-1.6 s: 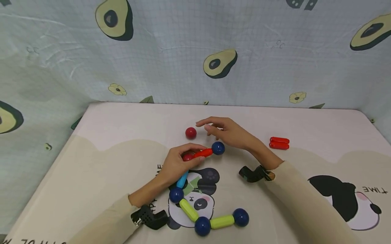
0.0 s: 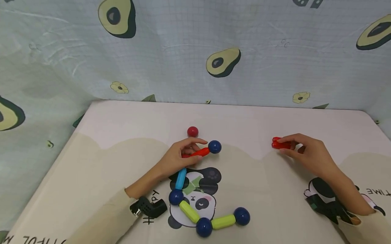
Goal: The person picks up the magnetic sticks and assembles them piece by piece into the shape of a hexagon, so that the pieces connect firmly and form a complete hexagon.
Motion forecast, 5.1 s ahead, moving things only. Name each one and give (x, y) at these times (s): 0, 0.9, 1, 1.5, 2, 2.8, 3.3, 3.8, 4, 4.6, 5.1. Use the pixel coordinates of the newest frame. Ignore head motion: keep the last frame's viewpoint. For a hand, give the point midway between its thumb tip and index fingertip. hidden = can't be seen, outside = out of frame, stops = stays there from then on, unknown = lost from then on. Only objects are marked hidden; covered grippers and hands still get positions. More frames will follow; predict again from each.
chain of magnetic sticks and balls: (188, 210) (187, 213) (187, 212) (187, 212) (187, 212) (185, 220) (186, 223) stops
dark blue magnetic ball: (214, 146) (208, 150) (209, 151) (209, 152) (209, 153) (198, 157) (196, 158) (193, 159) (194, 159) (192, 158) (190, 156)
red magnetic stick: (281, 145) (272, 148) (265, 148) (237, 151) (226, 155) (214, 156) (213, 160) (211, 160) (211, 160) (208, 158) (207, 156)
red magnetic ball: (192, 132) (192, 132) (192, 132) (192, 132) (192, 132) (192, 132) (192, 132) (192, 132) (193, 133) (217, 143) (230, 151)
left hand: (202, 150) (201, 151) (201, 151) (203, 152) (203, 152) (197, 157) (197, 159) (195, 160) (195, 160) (196, 159) (196, 157)
right hand: (278, 148) (272, 150) (266, 150) (237, 154) (225, 157) (214, 158) (209, 138) (193, 133) (193, 136) (209, 147) (221, 155)

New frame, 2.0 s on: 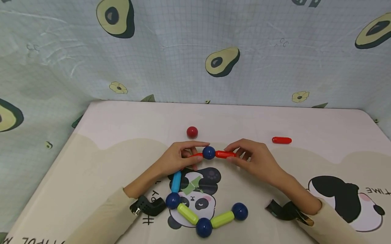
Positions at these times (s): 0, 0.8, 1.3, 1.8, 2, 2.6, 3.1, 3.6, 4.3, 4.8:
chain of magnetic sticks and balls: (186, 212) (185, 221) (185, 223) stops
dark blue magnetic ball: (209, 152) (197, 156) (195, 158) (193, 159) (193, 159) (191, 158) stops
red magnetic stick: (225, 155) (213, 156) (213, 160) (211, 160) (210, 160) (207, 158) stops
red magnetic ball: (192, 132) (192, 132) (192, 132) (192, 132) (193, 133) (216, 143) (229, 151) (226, 156) (223, 156) (222, 157)
left hand: (203, 152) (197, 157) (196, 159) (195, 160) (195, 160) (195, 159) stops
right hand: (225, 157) (213, 158) (209, 138) (192, 133) (192, 135) (208, 147) (221, 155) (218, 159) stops

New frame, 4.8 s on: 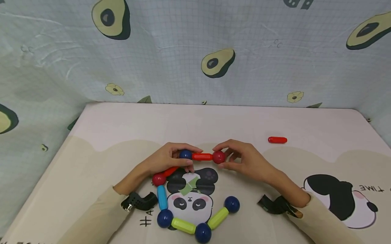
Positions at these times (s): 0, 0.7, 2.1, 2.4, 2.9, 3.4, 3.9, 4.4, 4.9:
red magnetic ball: (219, 157) (218, 156) (217, 155) (217, 155) (217, 155) (217, 155) (217, 155) (216, 159) (216, 165)
red magnetic stick: (277, 140) (277, 140) (277, 140) (278, 140) (274, 140) (251, 145) (233, 160) (229, 168) (228, 177)
right hand: (215, 160) (214, 159) (266, 140) (271, 141) (271, 141) (249, 145) (229, 159) (225, 165) (221, 170)

